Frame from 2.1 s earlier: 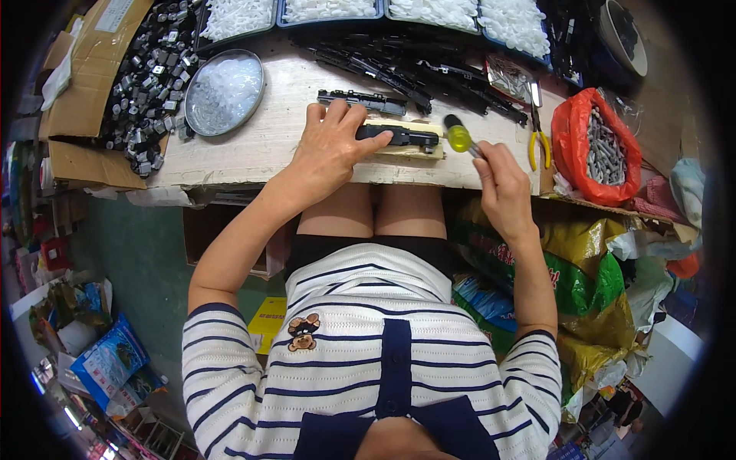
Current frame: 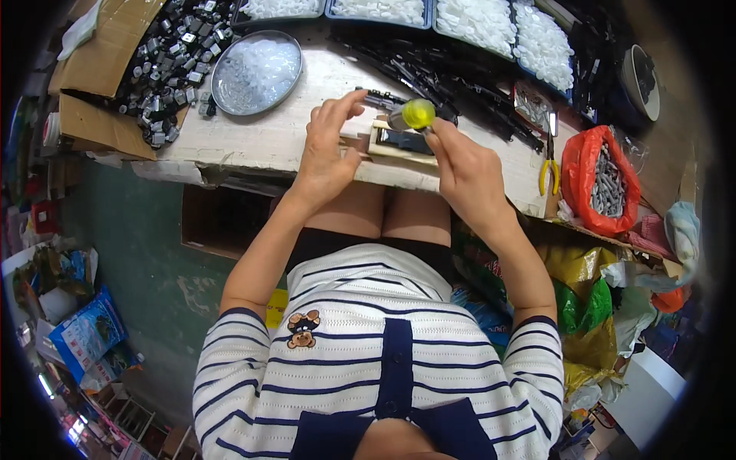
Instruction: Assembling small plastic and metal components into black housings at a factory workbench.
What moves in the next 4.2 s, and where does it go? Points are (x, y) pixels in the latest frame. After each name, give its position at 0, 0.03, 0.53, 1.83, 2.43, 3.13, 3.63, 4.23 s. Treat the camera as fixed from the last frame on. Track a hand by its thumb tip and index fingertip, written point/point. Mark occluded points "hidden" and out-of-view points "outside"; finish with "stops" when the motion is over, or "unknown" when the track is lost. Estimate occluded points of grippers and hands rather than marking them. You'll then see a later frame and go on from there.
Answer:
yellow-faced mallet with black grip: (435, 136) (438, 146) (520, 175) stops
yellow-handled pliers: (550, 161) (550, 161) (550, 161) (480, 168) (453, 174) (447, 180) (458, 191) (441, 201)
black plastic housing with cover: (403, 140) (403, 140) (433, 140) (411, 150) (404, 151) (402, 164) (407, 169) (385, 212)
left hand: (354, 150)/(367, 95) (352, 149)/(365, 94) (416, 151)/(434, 120) (431, 152)/(437, 142) (427, 156)/(430, 139) (411, 170)/(415, 149) (419, 173)/(421, 155) (395, 179)/(408, 193)
right hand: (427, 146)/(431, 143) (427, 153)/(431, 149) (514, 163)/(518, 151) (476, 176)/(471, 167) (453, 181)/(453, 178) (445, 200)/(451, 189) (442, 210)/(455, 202) (432, 225)/(446, 210)

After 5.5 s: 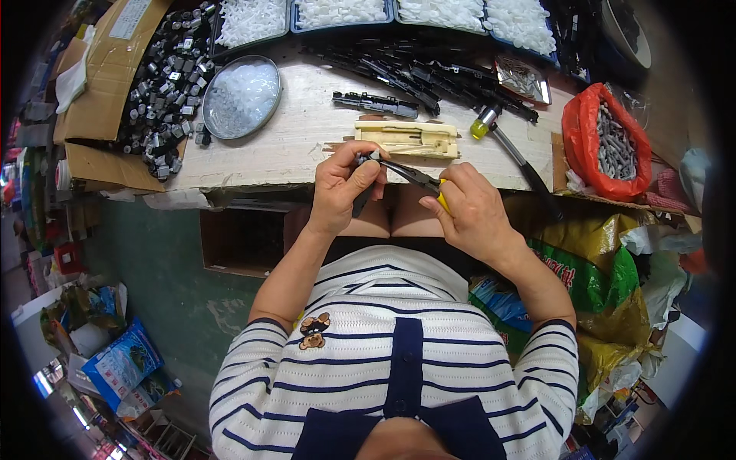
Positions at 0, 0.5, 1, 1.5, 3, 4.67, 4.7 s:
yellow-handled pliers: (425, 182) (427, 172) (428, 173) (424, 179) (548, 113) (548, 120) (548, 120)
black plastic housing with cover: (363, 186) (363, 163) (365, 169) (368, 174) hidden hidden hidden
left hand: (373, 163)/(381, 152) (379, 168)/(379, 149) (388, 171)/(385, 150) (383, 178)/(386, 163) (216, 142)/(208, 137) (215, 152)/(214, 145) (214, 153)/(212, 147)
right hand: (426, 205)/(444, 196) (429, 198)/(445, 185) (426, 198)/(443, 184) (428, 201)/(442, 191) (551, 129)/(555, 121) (511, 88)/(511, 82) (507, 82)/(507, 75)

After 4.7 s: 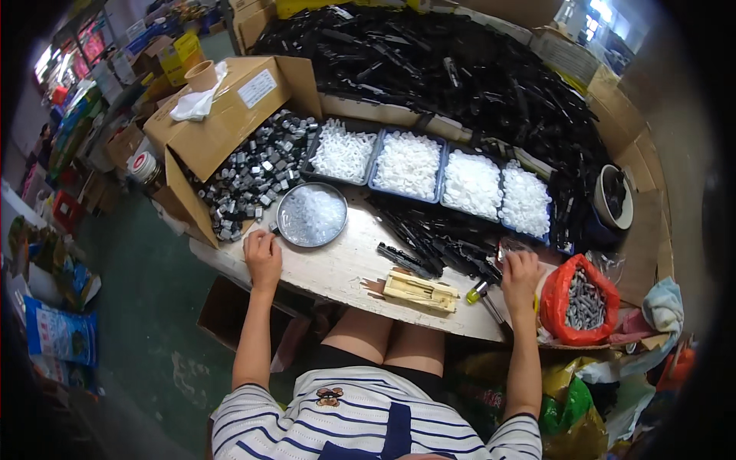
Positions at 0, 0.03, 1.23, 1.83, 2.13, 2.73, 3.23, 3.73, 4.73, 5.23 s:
open black plastic housing: (404, 261) (404, 261) (404, 261) (404, 261) (404, 257) (427, 286) (417, 290) (404, 285) (413, 288) (418, 291)
small silver metal block: hidden hidden hidden hidden hidden (346, 264) (362, 266) (391, 279) (401, 284) (394, 284)
left hand: (270, 243)/(272, 238) (269, 244)/(271, 238) (264, 241)/(261, 236) (254, 241)/(250, 237) (269, 245)/(267, 238) (339, 260)/(340, 254) (353, 264)/(354, 257) (389, 272)/(389, 267) (400, 279)/(397, 274) (413, 177)/(404, 167)
right hand: (505, 261)/(506, 256) (503, 257)/(504, 251) (484, 72)/(483, 70) (445, 201)/(443, 197) (428, 270)/(428, 263) (439, 280)/(438, 271) (423, 300)/(418, 284) (405, 299)/(405, 283) (423, 290)/(425, 282) (522, 259)/(524, 253)

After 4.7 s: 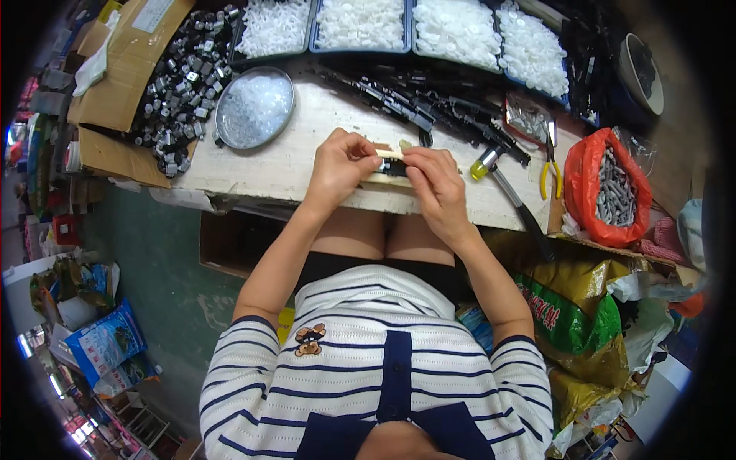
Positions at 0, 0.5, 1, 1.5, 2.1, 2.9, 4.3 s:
left hand: (379, 159)/(373, 154) (373, 30)/(358, 21) (365, 27)/(361, 24) (367, 21)/(366, 21) (375, 10)/(370, 7) (385, 159)/(396, 160) (393, 170)/(396, 149)
right hand: (409, 171)/(409, 161) (537, 126)/(539, 118) (535, 124)/(531, 121) (538, 124)/(534, 115) (539, 126)/(536, 117) (412, 167)/(410, 151) (402, 161)/(406, 154)

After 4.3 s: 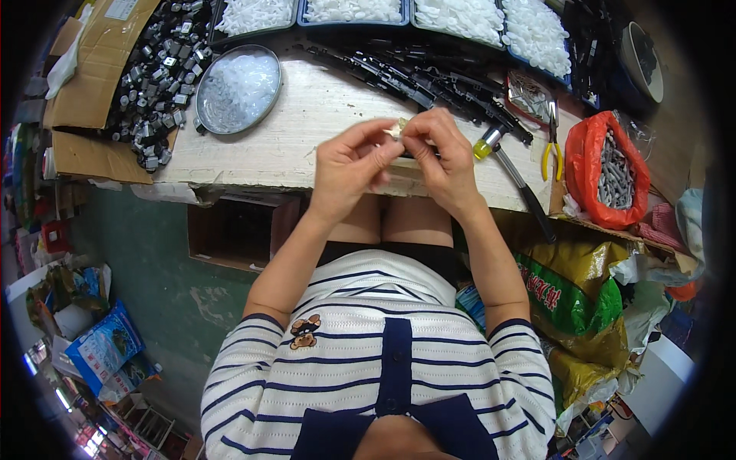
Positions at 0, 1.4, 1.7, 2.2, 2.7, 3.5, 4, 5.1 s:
small white plastic gear: hidden hidden (462, 24) (434, 22) (403, 155) (399, 146) hidden hidden
left hand: (394, 150)/(396, 127) (473, 45)/(469, 28) (467, 36)/(466, 21) (434, 25)/(434, 20) (395, 157)/(400, 145) (390, 147)/(399, 140) (394, 160)/(395, 137) (495, 45)/(490, 36)
right hand: (405, 140)/(409, 133) (531, 102)/(531, 95) (532, 102)/(527, 94) (536, 101)/(533, 94) (421, 146)/(420, 142) (413, 151)/(413, 141) (413, 157)/(412, 152) (527, 108)/(523, 100)

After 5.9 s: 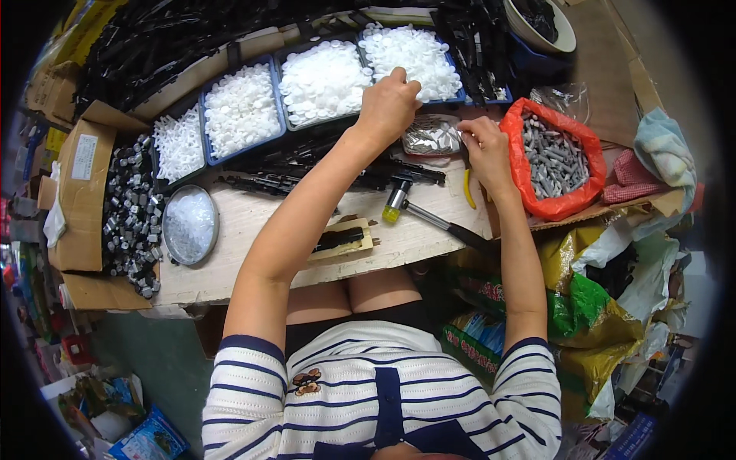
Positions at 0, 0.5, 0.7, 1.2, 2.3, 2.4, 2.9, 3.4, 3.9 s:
left hand: (413, 101)/(412, 94) (408, 101)/(411, 96) (403, 101)/(406, 98) (398, 75)/(398, 74) (297, 259)/(301, 249) (297, 260)/(301, 250) (311, 262)/(305, 253) (311, 251)/(308, 244) (323, 247)/(320, 244)
right hand: (464, 135)/(461, 129) (461, 142)/(456, 137) (462, 133)/(456, 127) (442, 130)/(437, 124) (326, 251)/(307, 250) (323, 253)/(304, 252) (333, 255)/(317, 253) (336, 238)/(337, 236) (337, 240)/(337, 238)

